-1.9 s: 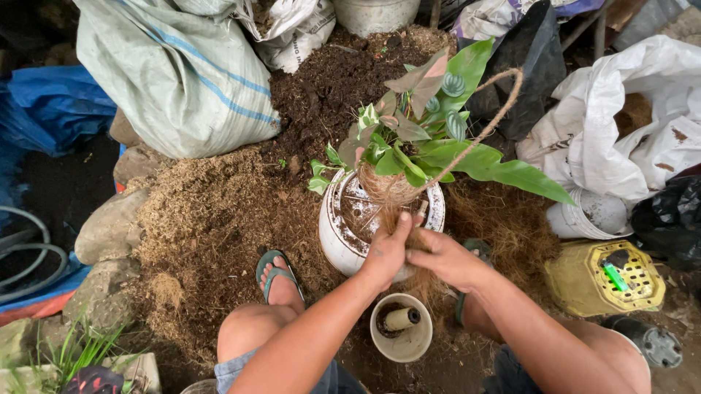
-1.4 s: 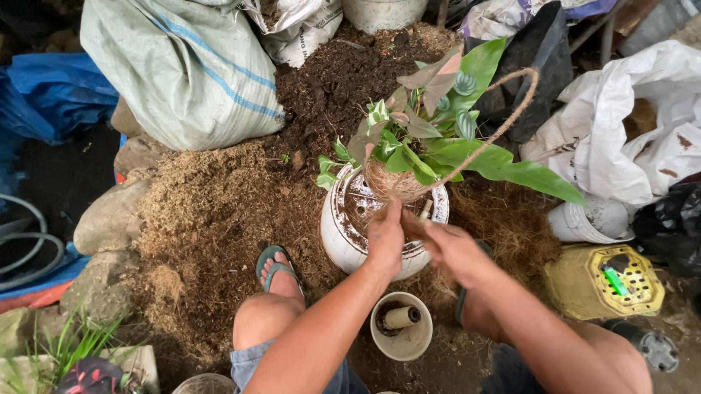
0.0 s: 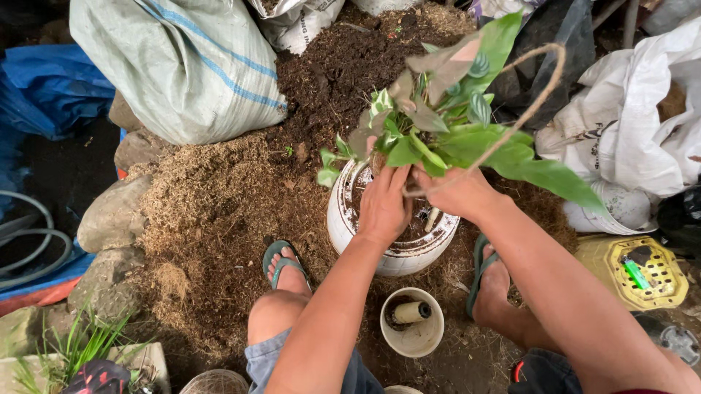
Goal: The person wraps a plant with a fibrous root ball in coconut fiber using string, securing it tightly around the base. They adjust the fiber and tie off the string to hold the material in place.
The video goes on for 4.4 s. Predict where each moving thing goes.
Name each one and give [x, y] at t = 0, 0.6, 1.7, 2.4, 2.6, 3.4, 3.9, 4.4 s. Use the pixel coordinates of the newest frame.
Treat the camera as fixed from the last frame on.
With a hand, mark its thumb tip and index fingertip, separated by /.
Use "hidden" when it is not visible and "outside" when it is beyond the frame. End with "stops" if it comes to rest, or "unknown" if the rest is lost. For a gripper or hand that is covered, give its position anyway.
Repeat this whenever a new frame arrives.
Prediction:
tuft of brown coconut fiber: hidden [414, 179] [393, 169] [411, 173] [410, 174] hidden hidden hidden
left hand: [406, 194]/[408, 159] [394, 185]/[396, 172] [404, 185]/[398, 187] [405, 180]/[399, 166] [399, 179]/[395, 165] [401, 175]/[397, 169] [370, 157]/[364, 146] [404, 163]/[384, 148]

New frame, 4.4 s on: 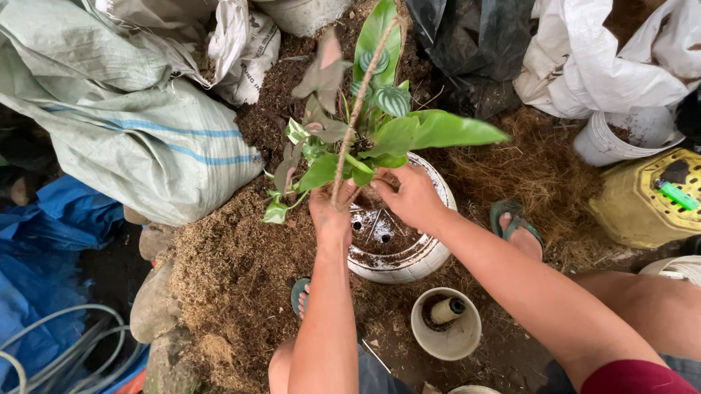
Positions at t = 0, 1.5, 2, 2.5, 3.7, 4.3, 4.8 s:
leafy plant with fiber-wrapped root ball and rope handle: [356, 170] [360, 161] [365, 157] [367, 158] [362, 141] [354, 145] [356, 146]
left hand: [353, 179]/[336, 169] [356, 189]/[339, 172] [370, 169]/[359, 170] [383, 175]/[346, 166] [372, 168]/[331, 146] [353, 174]/[341, 161] [356, 175]/[356, 174]
right hand: [376, 185]/[377, 173] [373, 175]/[388, 132] [377, 177]/[379, 142] [385, 171]/[379, 150] [377, 154]/[388, 133] [370, 153]/[383, 125] [367, 155]/[379, 125]

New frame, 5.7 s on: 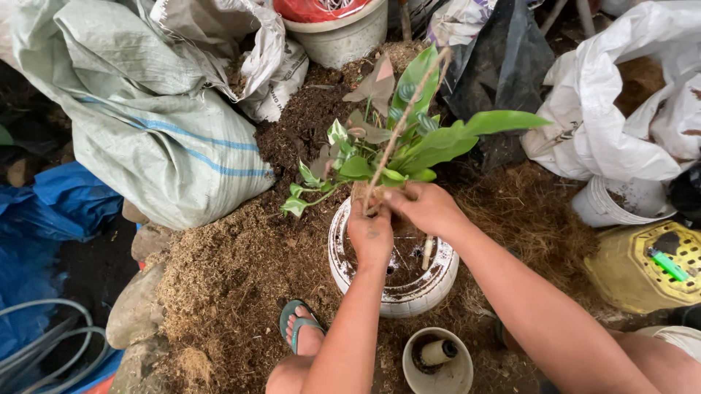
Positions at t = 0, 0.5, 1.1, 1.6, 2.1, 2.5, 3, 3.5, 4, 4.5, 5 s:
leafy plant with fiber-wrapped root ball and rope handle: [389, 175] [386, 174] [377, 179] [368, 181] [368, 184] [365, 190] [384, 167] [420, 183] [403, 185] [410, 192] [407, 199]
tuft of brown coconut fiber: [372, 196] [380, 188] [367, 194] [363, 197] [358, 199] [352, 205] [373, 188] [373, 205] [376, 209] [384, 209] [380, 217]
left hand: [385, 208]/[377, 202] [394, 200]/[386, 195] [370, 199]/[362, 187] [367, 202]/[362, 200] [367, 202]/[358, 195] [364, 209]/[348, 205] [379, 193]/[339, 182] [428, 245]/[365, 217] [394, 218]/[364, 206] [395, 223]/[368, 197] [393, 230]/[370, 195]
right hand: [393, 198]/[405, 199] [400, 195]/[405, 192] [378, 201]/[399, 161] [375, 190]/[395, 170] [370, 202]/[396, 168] [368, 207]/[390, 176] [398, 179]/[410, 166] [464, 185]/[427, 187] [413, 227]/[425, 174] [410, 237]/[428, 175] [423, 223]/[426, 184]

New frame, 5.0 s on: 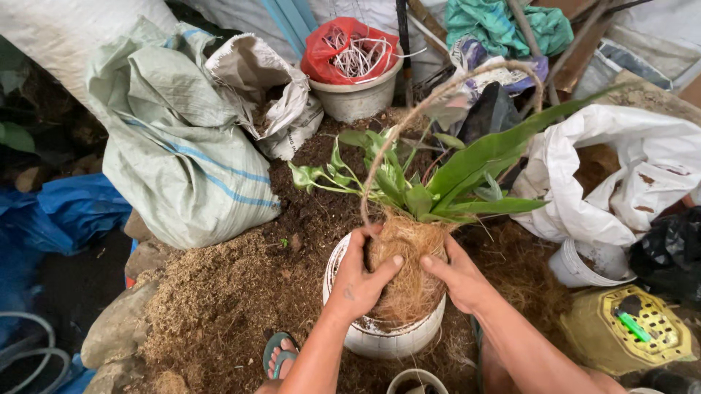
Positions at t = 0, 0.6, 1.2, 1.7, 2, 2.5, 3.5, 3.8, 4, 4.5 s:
leafy plant with fiber-wrapped root ball and rope handle: [412, 235] [415, 229] [414, 234] [418, 230] [416, 233] [415, 231] [394, 231] [399, 238] [392, 238] [393, 244]
tuft of brown coconut fiber: [390, 246] [386, 243] [386, 240] [387, 234] [387, 234] [391, 247] [383, 237] [393, 246] [385, 245] [381, 257]
left hand: [400, 257]/[382, 228] [377, 243]/[376, 235] [376, 241]/[371, 226] [393, 246]/[385, 221] [388, 246]/[379, 219] [364, 240]/[375, 220] [389, 243]/[365, 221] [386, 249]/[368, 229] [390, 256]/[369, 233] [367, 259]/[375, 237]
right hand: [424, 257]/[427, 226] [424, 246]/[429, 221] [425, 254]/[427, 221] [426, 252]/[427, 222] [419, 255]/[428, 221] [423, 247]/[434, 215] [399, 248]/[406, 227] [414, 247]/[423, 235] [393, 269]/[409, 231] [409, 271]/[395, 257]

